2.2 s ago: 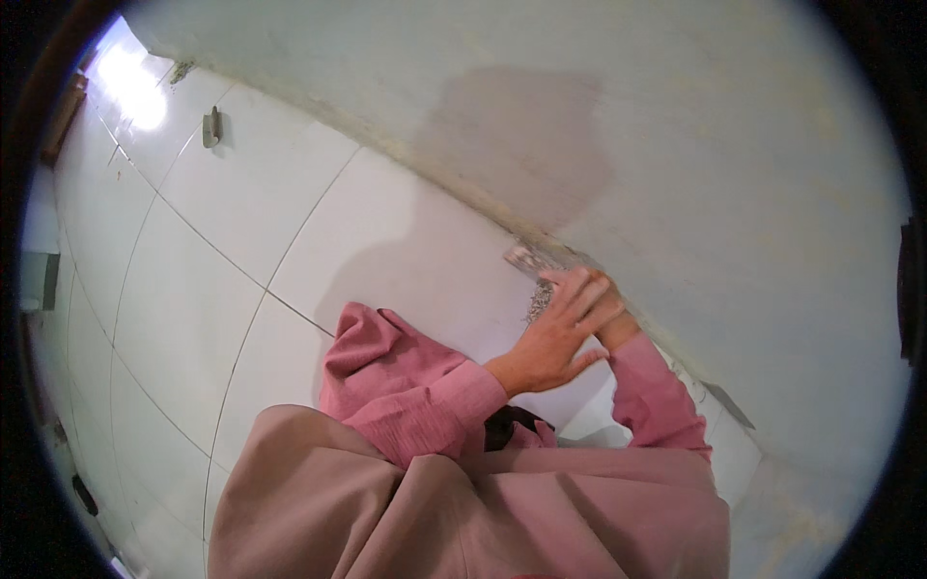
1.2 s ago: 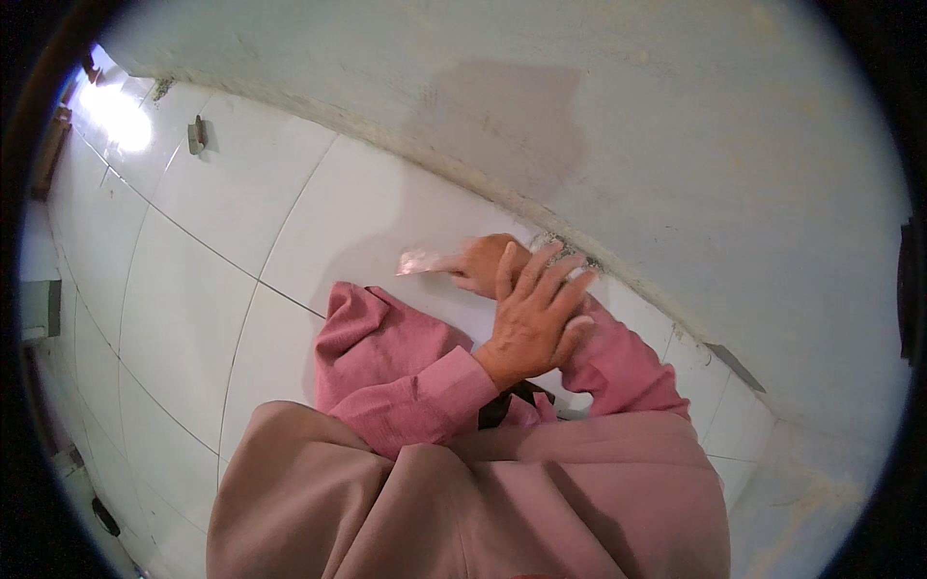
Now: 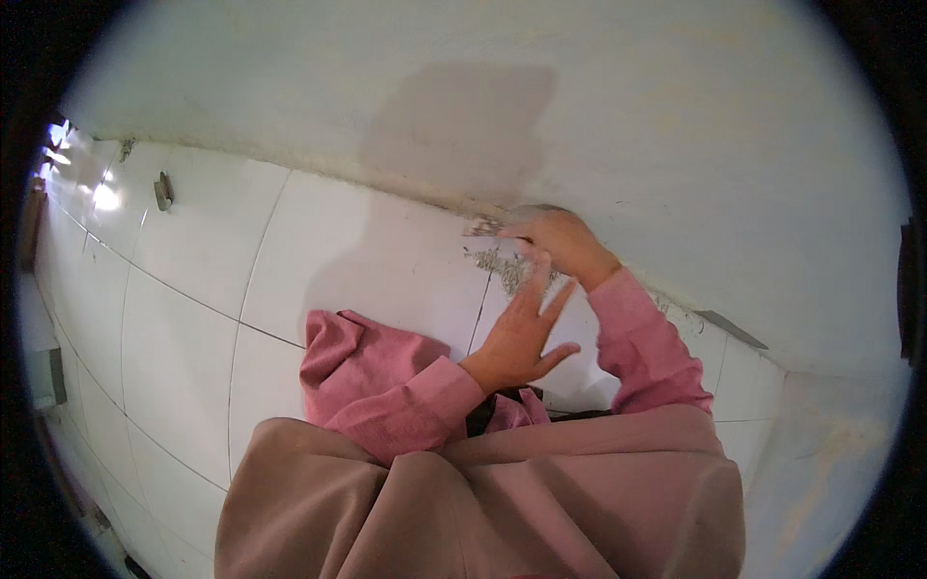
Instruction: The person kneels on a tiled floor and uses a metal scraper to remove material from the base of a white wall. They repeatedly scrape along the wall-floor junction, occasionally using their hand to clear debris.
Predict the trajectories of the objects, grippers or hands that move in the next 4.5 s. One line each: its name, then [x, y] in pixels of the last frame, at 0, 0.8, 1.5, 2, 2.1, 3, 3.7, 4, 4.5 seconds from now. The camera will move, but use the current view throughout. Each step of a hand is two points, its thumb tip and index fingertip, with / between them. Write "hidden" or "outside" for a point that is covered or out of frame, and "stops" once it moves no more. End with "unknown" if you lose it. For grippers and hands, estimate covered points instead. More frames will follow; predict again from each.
metal scraper: [492, 229] [490, 241] [566, 274] [552, 325] [552, 324] [654, 327] [675, 323] [683, 342] [682, 324]
left hand: [575, 346]/[570, 278] [573, 350]/[576, 281] [557, 317]/[550, 257] [512, 298]/[513, 249] [508, 301]/[512, 251] [597, 362]/[594, 329] [670, 391]/[668, 359] [670, 389]/[667, 357] [670, 384]/[665, 352]
right hand: [522, 247]/[507, 238] [518, 257]/[501, 246] [573, 289]/[564, 279] [562, 353]/[556, 343] [559, 355]/[554, 343] [645, 347]/[637, 345] [665, 340]/[672, 331] [671, 348]/[680, 340] [671, 339]/[677, 329]

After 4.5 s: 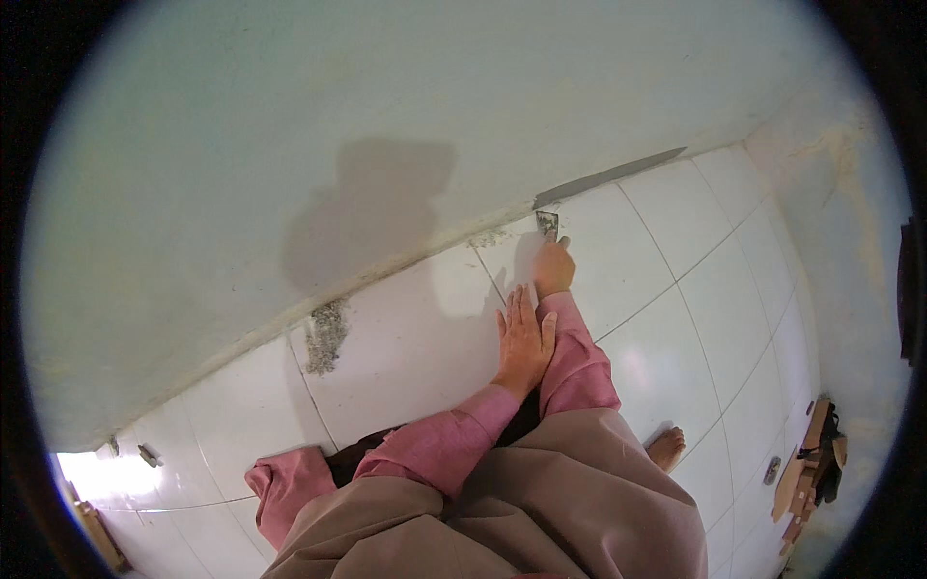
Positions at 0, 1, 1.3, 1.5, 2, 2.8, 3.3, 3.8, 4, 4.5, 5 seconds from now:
metal scraper: [549, 229] [549, 233] [505, 253] [581, 242] [550, 240] [500, 246] [459, 258] [515, 247] [451, 265] [490, 252] [543, 262]
left hand: [552, 315]/[524, 286] [551, 322]/[523, 286] [554, 320]/[527, 284] [550, 320]/[522, 285] [548, 320]/[520, 286] [437, 293]/[432, 248] [419, 293]/[412, 248] [431, 298]/[419, 251] [434, 305]/[418, 258] [425, 338]/[401, 292] [418, 392]/[391, 348]
right hand: [549, 253]/[551, 236] [552, 258]/[554, 247] [539, 260]/[539, 249] [571, 261]/[573, 251] [546, 267]/[546, 249] [500, 271]/[500, 253] [472, 280]/[473, 266] [501, 271]/[508, 258] [463, 291]/[460, 273] [497, 281]/[497, 257] [551, 283]/[550, 276]

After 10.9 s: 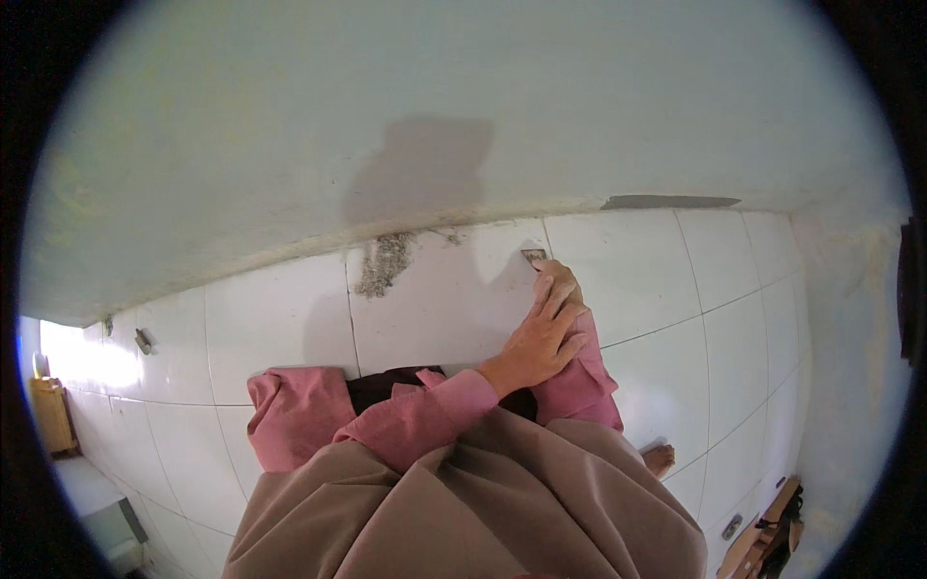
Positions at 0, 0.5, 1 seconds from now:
left hand: [579, 334]/[578, 304] [583, 336]/[581, 308] [569, 347]/[569, 323]

